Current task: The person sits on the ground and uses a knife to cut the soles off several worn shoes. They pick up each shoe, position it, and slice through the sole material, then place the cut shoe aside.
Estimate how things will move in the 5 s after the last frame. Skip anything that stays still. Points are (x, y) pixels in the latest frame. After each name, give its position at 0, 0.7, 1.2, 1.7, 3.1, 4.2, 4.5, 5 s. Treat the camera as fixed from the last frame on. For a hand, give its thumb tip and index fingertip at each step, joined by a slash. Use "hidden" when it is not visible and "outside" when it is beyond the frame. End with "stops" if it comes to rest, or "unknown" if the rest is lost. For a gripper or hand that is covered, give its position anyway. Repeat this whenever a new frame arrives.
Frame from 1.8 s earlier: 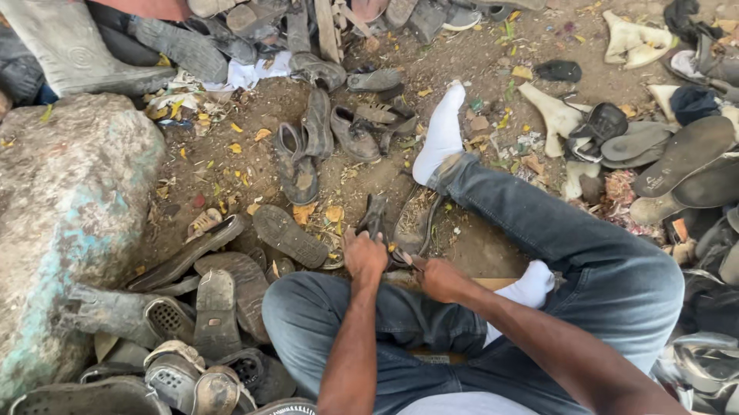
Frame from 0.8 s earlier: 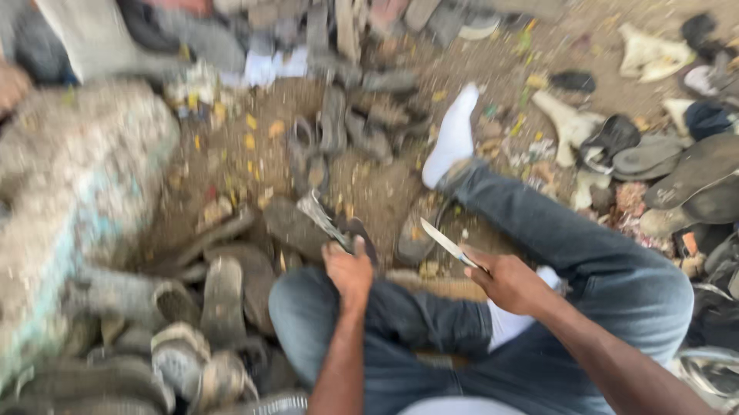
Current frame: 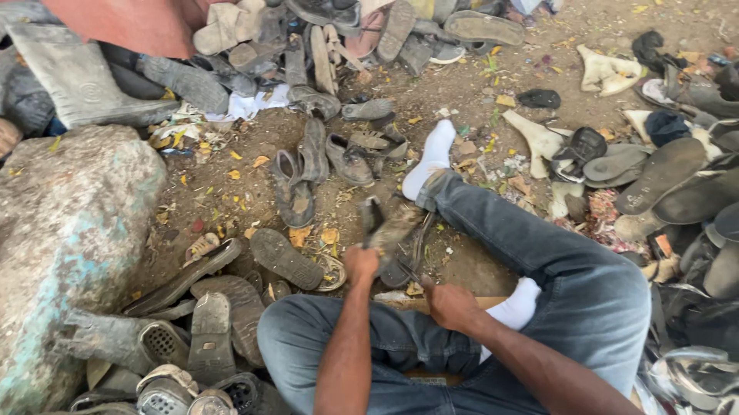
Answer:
knife: (413, 276) (399, 274) (402, 270) (435, 229) (436, 225) (421, 240) (409, 235) (395, 231)
dark worn shoe sole: (409, 251) (409, 251) (404, 245) (259, 270) hidden hidden hidden hidden
dusty gray shoe with dark lining: (293, 190) (293, 190) (293, 190) (293, 190) (393, 231) (390, 222) (395, 226) (398, 225)
left hand: (374, 244)/(363, 249) (669, 271)/(651, 209) (385, 244)/(371, 258) (271, 317)/(255, 308) (375, 237)/(371, 232) (391, 239)/(390, 238) (390, 247)/(388, 242) (389, 247)/(391, 244)
right hand: (427, 291)/(430, 286) (419, 300)/(420, 296) (427, 290)/(429, 284) (448, 251)/(448, 231) (444, 245)/(446, 227) (431, 259)/(433, 245) (424, 258)/(426, 243) (421, 269)/(416, 243)

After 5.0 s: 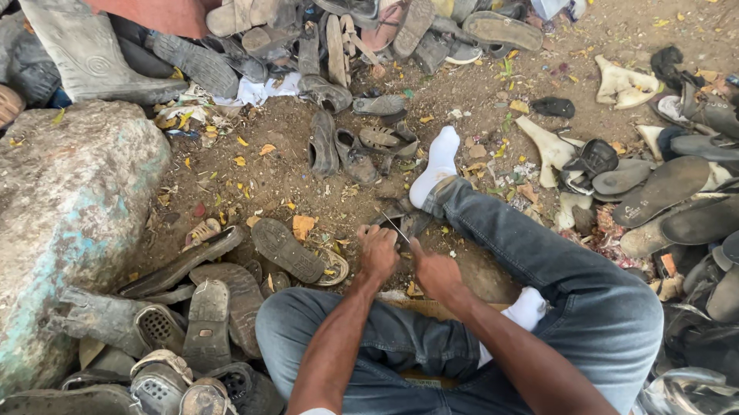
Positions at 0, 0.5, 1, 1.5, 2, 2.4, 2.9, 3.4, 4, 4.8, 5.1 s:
knife: (398, 231) (407, 246) (407, 248) (402, 254) (397, 253) (410, 263) (418, 281) (426, 292) (429, 282) (439, 287) (444, 278)
dusty gray shoe with dark lining: (402, 225) (402, 223) (404, 223) (404, 225) (406, 226) (414, 229) (421, 237) (426, 242) (432, 249) (435, 242) (409, 234)
left hand: (391, 247)/(393, 244) (396, 244)/(393, 240) (396, 239)/(388, 235) (393, 237)/(387, 231) (397, 239)/(393, 234) (410, 244)/(407, 235) (418, 250)/(415, 240) (428, 253)/(425, 243) (428, 253)/(426, 245) (430, 266)/(432, 260) (441, 258)/(432, 255)
right hand: (422, 271)/(418, 244) (422, 283)/(422, 252) (414, 277)/(418, 256) (403, 268)/(407, 267) (398, 276)/(402, 278) (408, 287)/(411, 286) (419, 297)/(423, 287) (420, 298)/(425, 288) (422, 299)/(432, 288) (436, 306)/(437, 309) (437, 280)/(442, 278)

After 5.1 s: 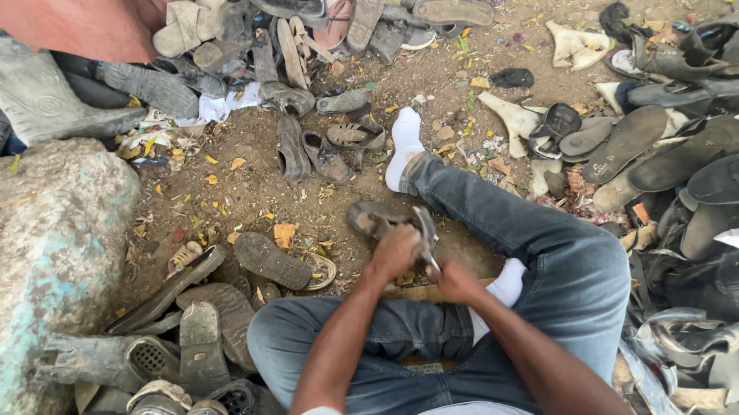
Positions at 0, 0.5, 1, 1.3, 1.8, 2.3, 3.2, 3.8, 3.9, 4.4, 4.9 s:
knife: (433, 263) (422, 226) (411, 232) (408, 238) (399, 242) (420, 229) (404, 233) (395, 230) (398, 237) (385, 251) (378, 282)
dusty gray shoe with dark lining: (390, 225) (378, 211) (368, 212) (365, 211) (366, 213) (379, 223) (371, 214) (366, 216) (365, 213) (357, 206) (371, 207)
left hand: (425, 243)/(417, 242) (417, 205)/(411, 203) (404, 205)/(402, 204) (397, 200)/(395, 204) (382, 194)/(382, 196) (417, 216)/(404, 208) (396, 215)/(388, 213) (388, 212)/(385, 210) (388, 210)/(384, 209) (367, 201)/(364, 200) (391, 218)/(373, 206)
right hand: (426, 266)/(431, 263) (418, 230)/(422, 226) (416, 251)/(420, 250) (406, 252)/(412, 254) (400, 254)/(409, 251) (419, 239)/(424, 235) (403, 241)/(402, 232) (396, 245)/(397, 236) (394, 244)/(395, 235) (385, 267)/(386, 261) (389, 296)/(390, 288)

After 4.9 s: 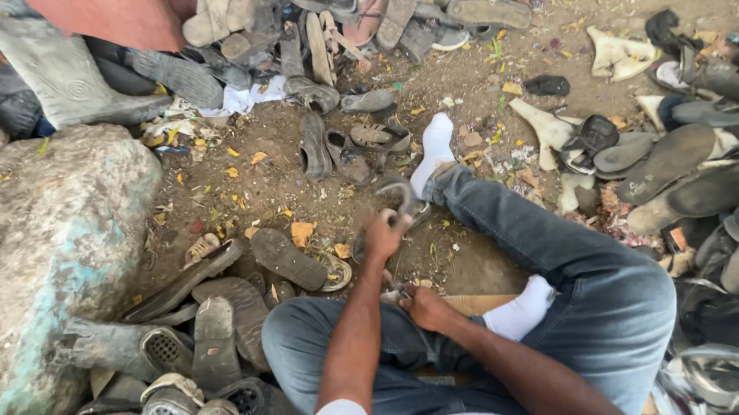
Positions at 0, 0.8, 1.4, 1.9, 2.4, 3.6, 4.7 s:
knife: (393, 286) (434, 248) (435, 265) (428, 276) (442, 278) (447, 238) (418, 220)
dusty gray shoe with dark lining: (390, 210) (392, 223) (395, 222) (394, 221) (405, 222) (398, 238) (401, 245)
left hand: (410, 222)/(392, 208) (411, 216)/(389, 225) (415, 219)/(397, 228) (408, 213)/(395, 224) (408, 207)/(405, 227) (391, 225)/(380, 221) (410, 226)/(401, 222)
right hand: (403, 302)/(403, 293) (443, 263)/(444, 258) (440, 273)/(441, 274) (432, 292)/(430, 286) (444, 299)/(449, 290) (450, 267)/(454, 255) (431, 245)/(427, 227)

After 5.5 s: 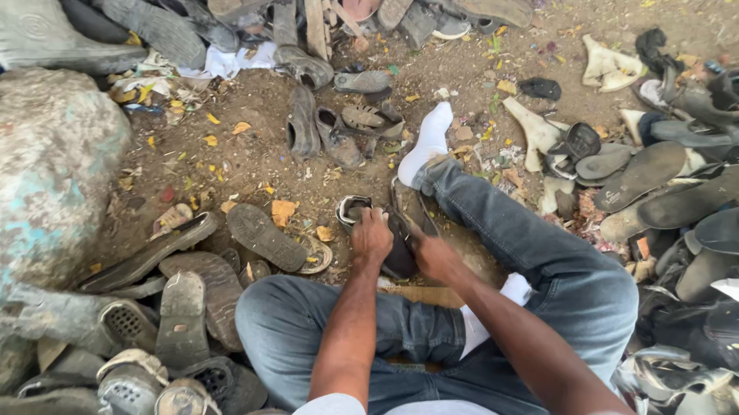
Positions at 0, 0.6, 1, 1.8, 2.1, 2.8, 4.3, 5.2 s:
knife: (408, 224) (406, 229) (417, 256) (411, 269) (422, 240) (394, 244) (424, 215) (415, 219)
dusty gray shoe with dark lining: (379, 235) (378, 238) (371, 243) (349, 246) (365, 223) (337, 166) hidden (625, 229)
narrow dusty gray shoe: (303, 123) (303, 123) (303, 123) (303, 123) (303, 123) (303, 123) (303, 123) (360, 209)
left hand: (386, 216)/(379, 215) (383, 218)/(375, 217) (381, 224)/(371, 223) (350, 226)/(341, 226) (398, 211)/(381, 196) (366, 147)/(372, 128) (279, 176)/(271, 164) (365, 235)/(352, 230)
right hand: (420, 251)/(418, 239) (419, 248)/(409, 227) (444, 283)/(430, 257) (450, 297)/(435, 276) (434, 260)/(433, 253) (411, 264)/(408, 246) (428, 239)/(432, 218) (421, 243)/(424, 222)

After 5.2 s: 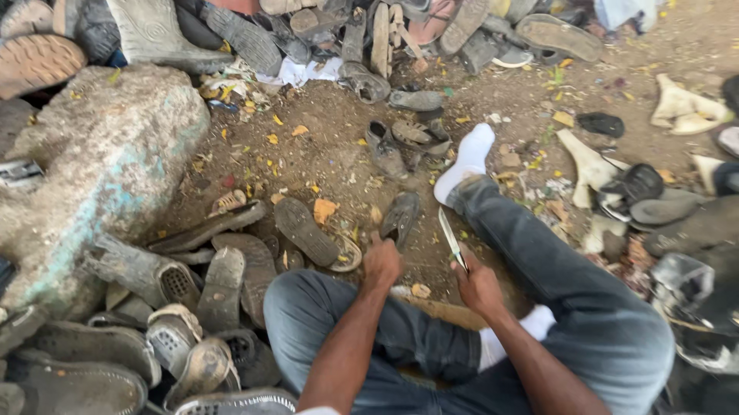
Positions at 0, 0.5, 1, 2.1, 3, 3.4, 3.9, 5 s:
knife: (451, 240) (449, 243) (419, 215) (432, 242) (426, 248) (421, 251) (431, 271) (449, 273)
narrow dusty gray shoe: (398, 221) (431, 208) (430, 213) (426, 216) (424, 216) (424, 215) (433, 227) (452, 239)
left hand: (400, 248)/(388, 241) (417, 223)/(417, 221) (417, 231)/(416, 228) (410, 242)/(415, 239) (412, 237)/(409, 231) (415, 238)/(412, 231) (436, 244)/(430, 237) (448, 239)/(455, 240)
right hand: (454, 265)/(460, 245) (461, 277)/(466, 255) (434, 244)/(436, 223) (436, 263)/(439, 265) (427, 264)/(424, 258) (422, 267)/(420, 268) (428, 270)/(427, 269) (435, 280)/(435, 275)

